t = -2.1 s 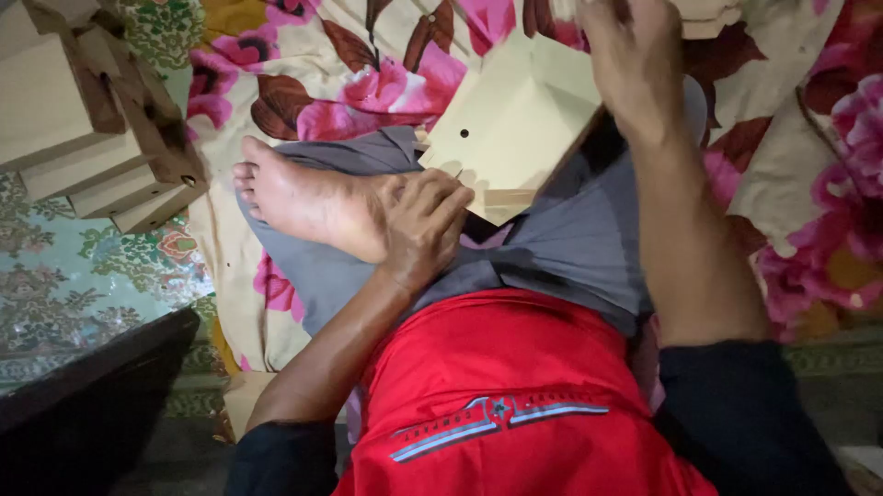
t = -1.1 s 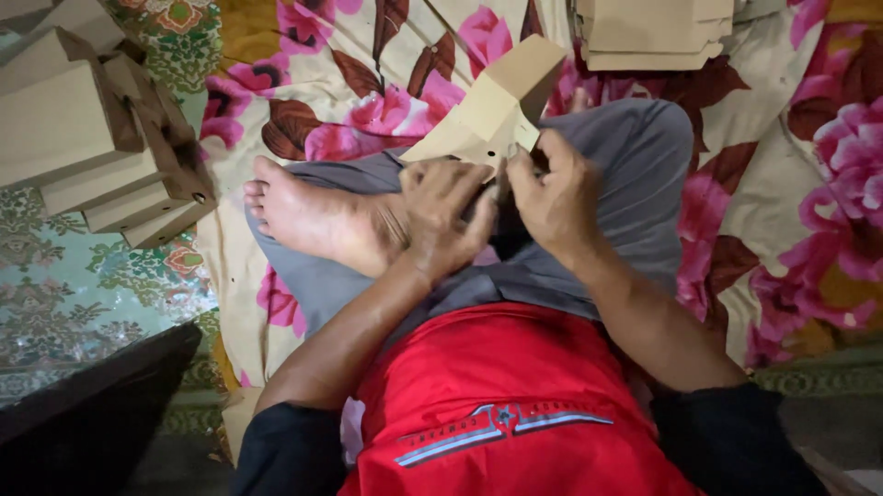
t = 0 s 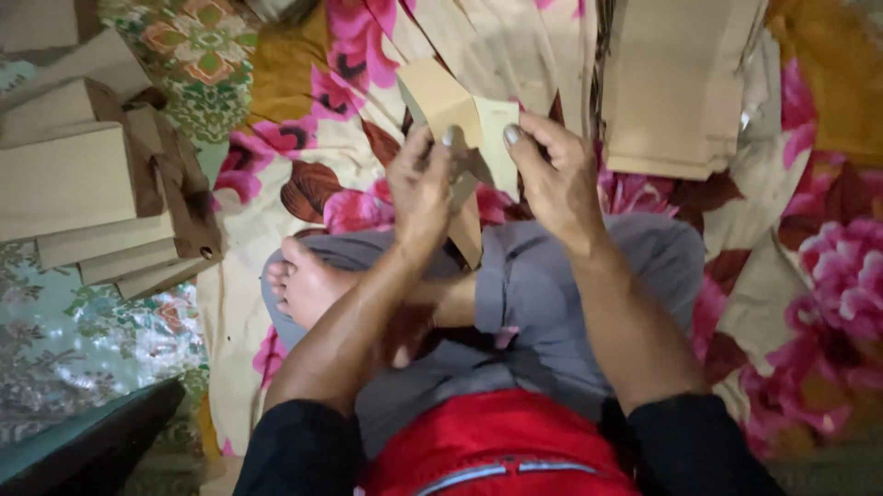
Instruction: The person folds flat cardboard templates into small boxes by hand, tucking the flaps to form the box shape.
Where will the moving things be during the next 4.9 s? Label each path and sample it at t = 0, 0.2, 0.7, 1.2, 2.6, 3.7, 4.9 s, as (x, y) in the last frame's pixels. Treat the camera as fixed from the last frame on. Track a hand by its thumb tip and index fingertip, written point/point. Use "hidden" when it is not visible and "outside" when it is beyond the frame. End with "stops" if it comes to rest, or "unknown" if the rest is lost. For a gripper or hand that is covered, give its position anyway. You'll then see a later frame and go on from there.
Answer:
left hand: (449, 137)/(454, 128) (455, 138)/(458, 121) (471, 146)/(475, 129) (468, 148)/(470, 138) (469, 152)/(471, 143) (452, 146)/(454, 131) (485, 163)/(470, 136)
right hand: (505, 126)/(495, 115) (504, 133)/(496, 121) (503, 149)/(508, 140) (508, 154)/(512, 143) (521, 146)/(527, 142) (503, 156)/(506, 154) (506, 153)/(511, 151)

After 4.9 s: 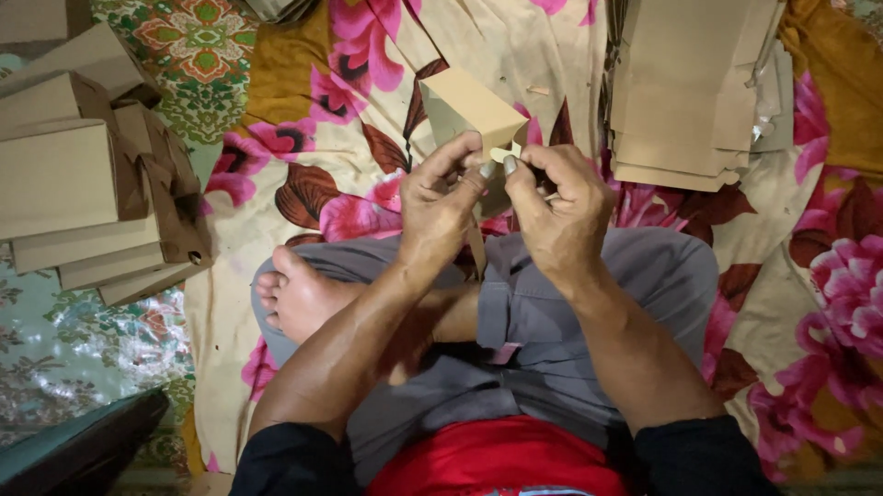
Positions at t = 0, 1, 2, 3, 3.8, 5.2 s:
left hand: (492, 168)/(477, 138) (486, 160)/(489, 147) (462, 156)/(460, 132) (468, 170)/(470, 138) (475, 169)/(473, 135) (490, 179)/(482, 134)
right hand: (516, 158)/(521, 157) (517, 158)/(524, 158) (501, 169)/(506, 168) (496, 167)/(500, 161) (501, 164)/(502, 163) (516, 162)/(508, 170)

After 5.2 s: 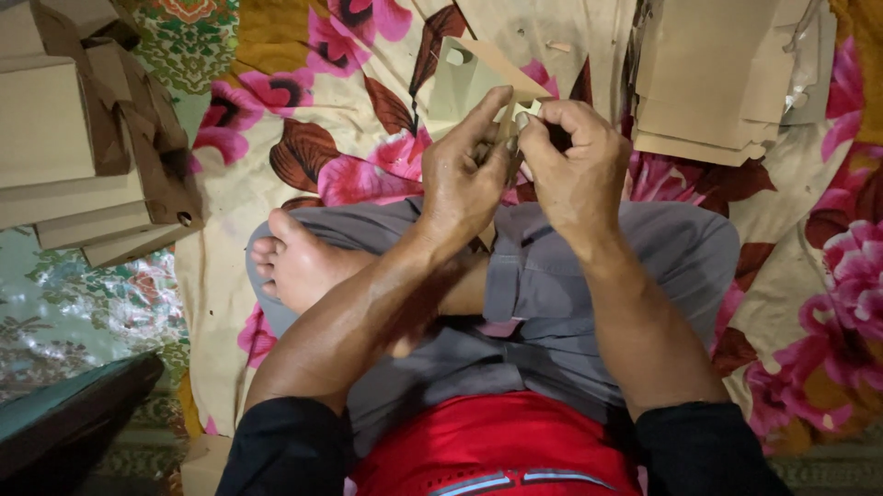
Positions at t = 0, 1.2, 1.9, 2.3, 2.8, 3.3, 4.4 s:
tan cardboard box template: (483, 85) (498, 83) (490, 84) (491, 78) (523, 112) (491, 115) (471, 80)
left hand: (506, 142)/(501, 90) (514, 119)/(520, 107) (522, 120)/(528, 119) (515, 119)/(523, 123) (553, 196)/(559, 197) (552, 170)/(549, 183) (486, 110)/(482, 104)
right hand: (538, 123)/(529, 132) (529, 127)/(532, 135) (526, 137)/(531, 141) (551, 123)/(554, 115) (544, 149)/(565, 89) (561, 134)/(569, 76) (493, 123)/(518, 104)

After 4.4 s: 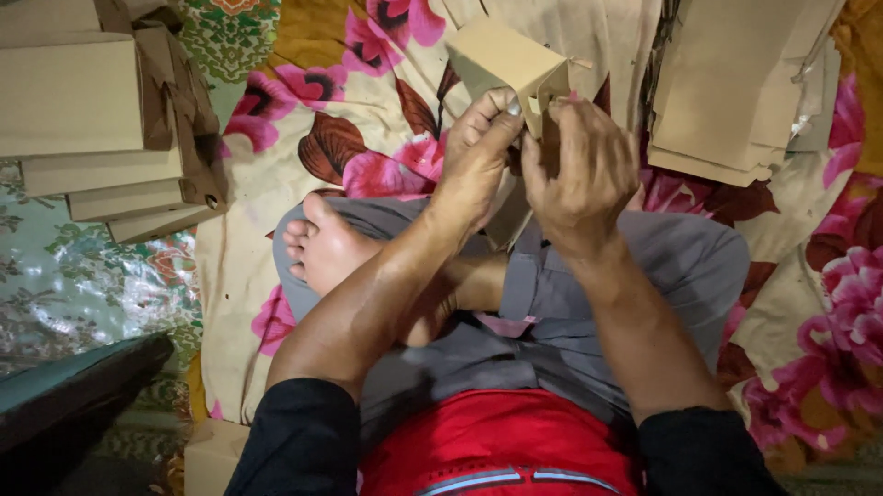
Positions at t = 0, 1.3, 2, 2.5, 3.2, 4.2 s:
tan cardboard box template: (513, 83) (496, 95) (497, 92) (501, 89) (520, 99) (518, 98)
left hand: (523, 112)/(520, 106) (523, 106)/(527, 110) (519, 105)/(524, 116) (516, 103)/(522, 109) (527, 107)/(530, 116) (540, 114)/(543, 119)
right hand: (533, 123)/(559, 107) (551, 115)/(557, 102) (547, 114)/(553, 107) (541, 127)/(551, 106) (569, 115)/(570, 82) (564, 119)/(559, 85)

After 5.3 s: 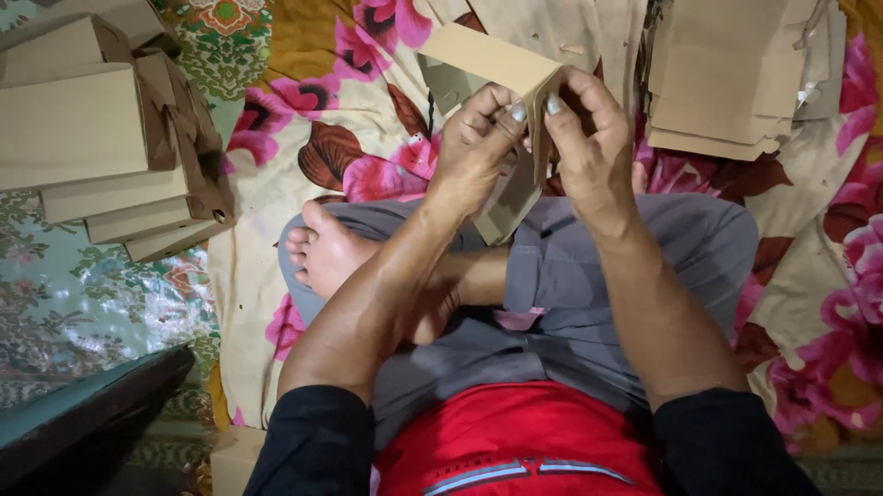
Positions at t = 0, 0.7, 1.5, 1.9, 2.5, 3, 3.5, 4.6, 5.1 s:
tan cardboard box template: (499, 85) (484, 82) (536, 79) (572, 58) (569, 86) (575, 89) (564, 92) (527, 85) (531, 86)
left hand: (526, 107)/(528, 111) (505, 96)/(505, 101) (510, 101)/(487, 88) (535, 114)/(481, 38) (501, 108)/(491, 67) (509, 115)/(506, 75) (498, 122)/(505, 77) (468, 120)/(467, 99) (542, 154)/(538, 138)
right hand: (551, 100)/(547, 66) (523, 120)/(541, 94) (627, 66)/(626, 53) (656, 45)/(658, 81) (670, 46)/(665, 90) (675, 45)/(655, 77) (652, 47)/(646, 36) (650, 91)/(645, 56) (638, 92)/(641, 55)

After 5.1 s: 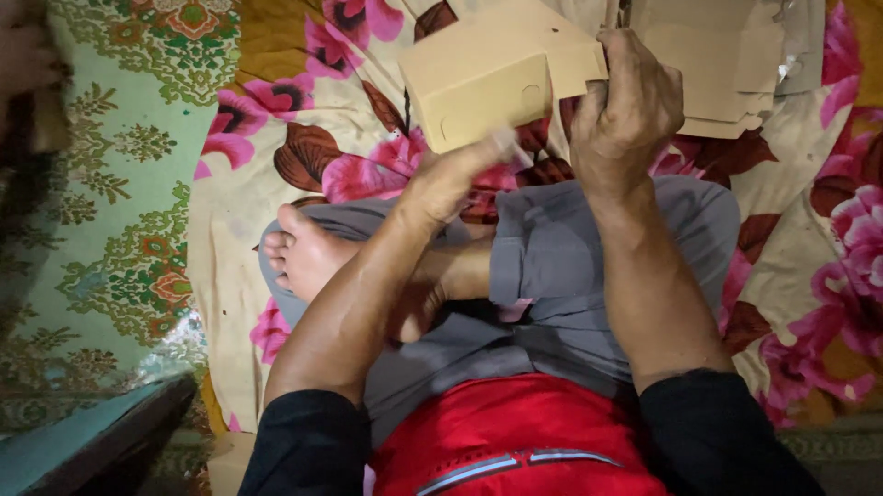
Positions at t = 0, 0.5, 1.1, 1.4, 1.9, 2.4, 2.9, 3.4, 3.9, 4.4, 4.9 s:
tan cardboard box template: (497, 76) (475, 64) (444, 80) (436, 82) (447, 86) (446, 82) (449, 79) (449, 71) (475, 65) (469, 61) (481, 63)
left hand: (511, 145)/(512, 128) (456, 86)/(478, 75) (432, 71)/(446, 67) (426, 65)/(447, 56) (439, 70)/(464, 61) (441, 76)/(448, 56) (431, 68)/(476, 85) (428, 72)/(457, 75) (455, 84)/(479, 66) (464, 91)/(482, 110) (466, 98)/(478, 133)
right hand: (603, 76)/(604, 38) (581, 73)/(571, 35) (510, 106)/(515, 105) (459, 159)/(485, 105) (507, 114)/(514, 106) (524, 104)/(529, 63) (548, 75)/(524, 70) (537, 89)/(545, 53) (581, 69)/(568, 46) (582, 63)/(562, 45) (599, 86)/(600, 22)

